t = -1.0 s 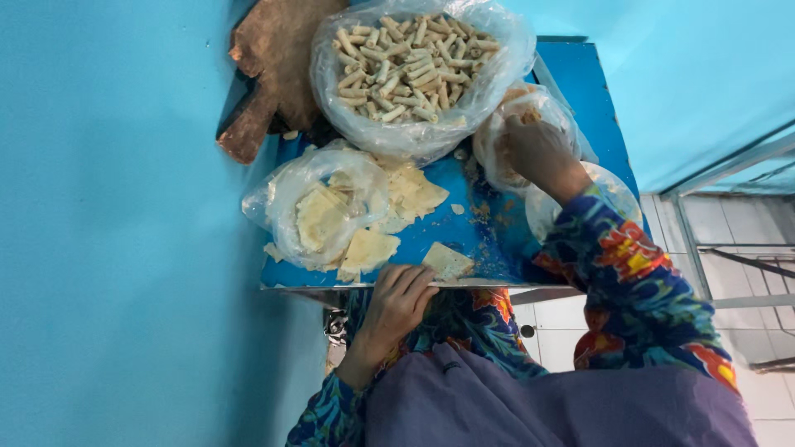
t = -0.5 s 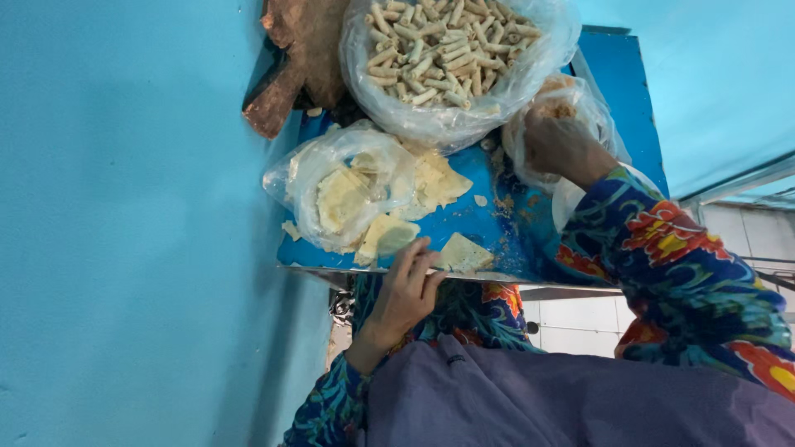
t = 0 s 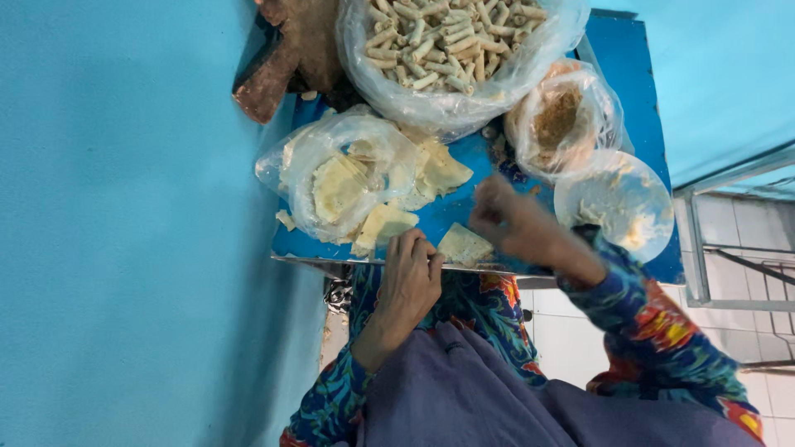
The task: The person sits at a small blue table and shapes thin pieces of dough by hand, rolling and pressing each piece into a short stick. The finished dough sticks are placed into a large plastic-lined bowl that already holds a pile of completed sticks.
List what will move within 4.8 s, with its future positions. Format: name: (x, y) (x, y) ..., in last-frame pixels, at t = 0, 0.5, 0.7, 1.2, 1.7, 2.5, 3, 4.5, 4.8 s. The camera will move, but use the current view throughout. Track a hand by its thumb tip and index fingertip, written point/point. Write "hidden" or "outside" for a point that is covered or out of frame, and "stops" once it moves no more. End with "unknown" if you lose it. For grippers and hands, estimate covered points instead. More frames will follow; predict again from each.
thin square dough wrapper: (463, 245) (461, 245) (463, 245) (458, 244) (454, 241) (452, 241) (448, 234) hidden hidden
left hand: (442, 256)/(431, 251) (441, 255)/(433, 251) (444, 254)/(436, 254) (444, 267)/(452, 250) (439, 257)/(447, 247) (446, 251)/(448, 246) (442, 250)/(445, 238) (376, 235)/(369, 227) (389, 241)/(378, 223)
right hand: (478, 225)/(483, 206) (487, 247)/(485, 230) (486, 241)/(490, 216) (477, 247)/(477, 223) (462, 269)/(466, 237) (458, 253)/(457, 217) (467, 253)/(459, 219) (404, 239)/(390, 208) (418, 219)/(420, 185)

